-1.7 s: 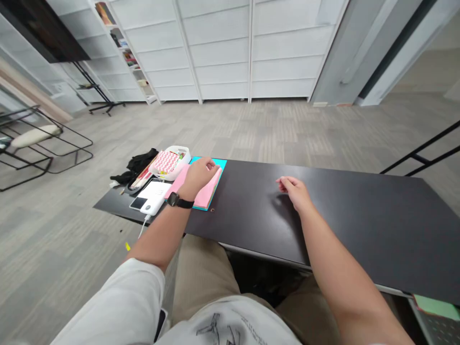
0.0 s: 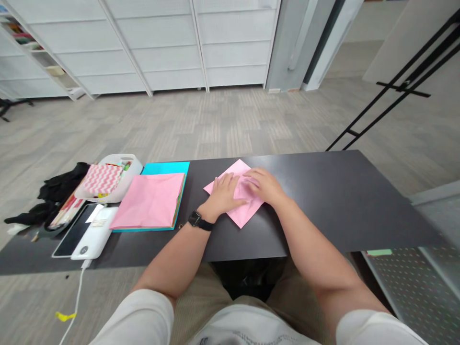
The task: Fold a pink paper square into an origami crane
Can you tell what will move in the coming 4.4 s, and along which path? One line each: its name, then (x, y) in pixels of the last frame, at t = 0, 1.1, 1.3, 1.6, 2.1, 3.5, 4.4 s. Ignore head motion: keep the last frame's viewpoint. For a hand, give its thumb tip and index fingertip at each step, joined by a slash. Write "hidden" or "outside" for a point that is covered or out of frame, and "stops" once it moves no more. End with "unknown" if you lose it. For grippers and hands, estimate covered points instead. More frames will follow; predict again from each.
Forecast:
pink paper square: (239, 192) (245, 190) (244, 184) (240, 179) (239, 175) (244, 182) (241, 183)
left hand: (245, 200)/(239, 177) (234, 215)/(242, 196) (239, 206)/(241, 200) (239, 193)/(236, 192) (236, 195)/(232, 186) (231, 181)/(237, 174) (239, 192)/(241, 181)
right hand: (248, 183)/(241, 178) (257, 180)/(253, 175) (259, 177)/(254, 176) (255, 180)/(248, 181) (257, 185)/(248, 185) (261, 186)/(257, 174) (242, 193)/(240, 180)

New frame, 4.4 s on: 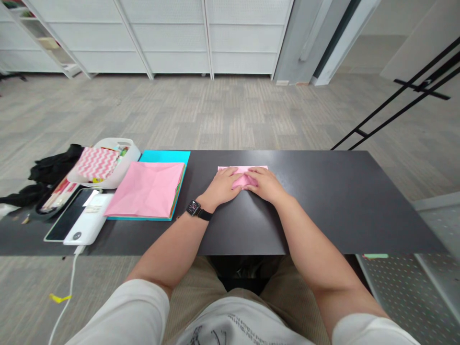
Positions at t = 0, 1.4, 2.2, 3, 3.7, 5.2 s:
left hand: (240, 186)/(244, 174) (242, 186)/(243, 176) (222, 189)/(226, 166) (243, 190)/(247, 182) (241, 179)/(244, 178) (232, 179)/(240, 176)
right hand: (244, 187)/(242, 174) (251, 181)/(246, 172) (249, 187)/(244, 177) (255, 176)/(247, 173) (263, 173)/(256, 161) (267, 183)/(256, 165)

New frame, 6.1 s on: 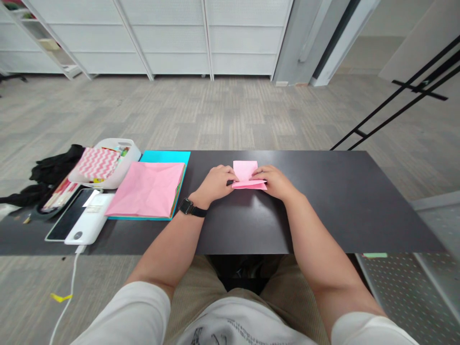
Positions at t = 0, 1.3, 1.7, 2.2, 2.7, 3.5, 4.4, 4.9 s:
left hand: (233, 185)/(241, 184) (236, 180)/(241, 167) (240, 185)/(241, 177) (242, 187)/(240, 181) (242, 189)/(240, 180) (244, 185)/(240, 178) (241, 189)/(240, 177) (240, 191)/(241, 175)
right hand: (254, 184)/(248, 183) (254, 178)/(252, 174) (252, 177)/(251, 178) (247, 183)/(251, 183) (261, 172)/(265, 175) (249, 180)/(249, 182) (243, 184)/(249, 182) (255, 177)/(258, 176)

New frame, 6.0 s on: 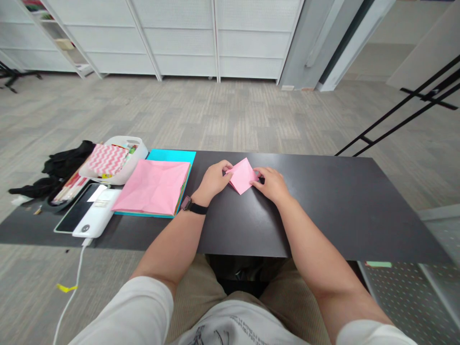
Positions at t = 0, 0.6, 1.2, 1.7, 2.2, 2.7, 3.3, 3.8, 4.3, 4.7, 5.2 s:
pink paper square: (243, 176) (236, 169) (239, 171) (243, 178) stops
left hand: (231, 173)/(233, 169) (250, 189)/(255, 172) (243, 187)/(244, 188) (249, 193)/(248, 192) (244, 188)/(248, 187) (248, 189)/(251, 182) (247, 195)/(251, 185) stops
right hand: (252, 182)/(252, 172) (255, 183)/(250, 181) (259, 184)/(253, 184) (261, 180)/(256, 176) (258, 178)/(254, 172) (253, 187)/(254, 187) (248, 192)/(252, 192) (266, 176)/(270, 178) (272, 174)/(274, 175) (267, 175)/(269, 177) (249, 193)/(250, 193)

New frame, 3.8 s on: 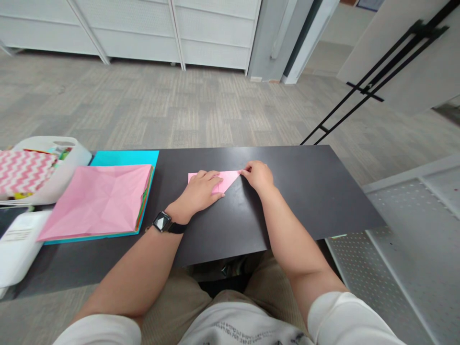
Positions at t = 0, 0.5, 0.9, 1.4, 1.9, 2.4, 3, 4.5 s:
pink paper square: (218, 180) (218, 180) (219, 181) (216, 180) (217, 180) (218, 180) (217, 180) (220, 171)
left hand: (223, 194)/(224, 182) (222, 194)/(224, 181) (223, 194)/(224, 182) (224, 195)/(223, 182) (223, 195)/(223, 182) (223, 195)/(224, 181) (223, 196)/(224, 181) (208, 176)/(212, 178)
right hand: (240, 170)/(244, 173) (246, 168)/(247, 169) (241, 170)/(243, 171) (224, 191)/(225, 191) (224, 190)/(225, 190) (231, 180)/(234, 182) (240, 170)/(243, 171) (237, 178)/(230, 171)

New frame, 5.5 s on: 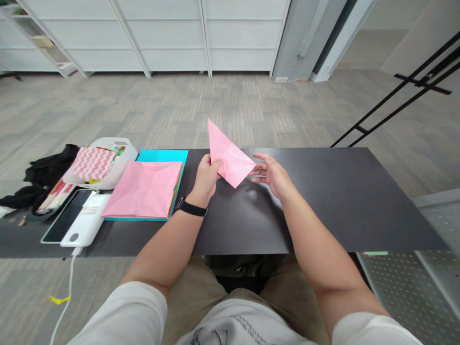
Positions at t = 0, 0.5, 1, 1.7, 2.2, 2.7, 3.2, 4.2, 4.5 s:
pink paper square: (229, 159) (245, 174) (239, 169) (239, 171) stops
left hand: (223, 159)/(219, 158) (244, 189)/(243, 174) (243, 182)/(245, 182) (240, 180)/(241, 184) (238, 179)/(240, 176) (238, 182)/(242, 178) (239, 183)/(243, 175) stops
right hand: (259, 154)/(253, 156) (255, 175)/(257, 165) (263, 162)/(264, 159) (257, 175)/(254, 176) (255, 174)/(250, 170) (254, 172)/(249, 171) (253, 170)/(250, 169) (241, 182)/(244, 182) (249, 176)/(252, 176)

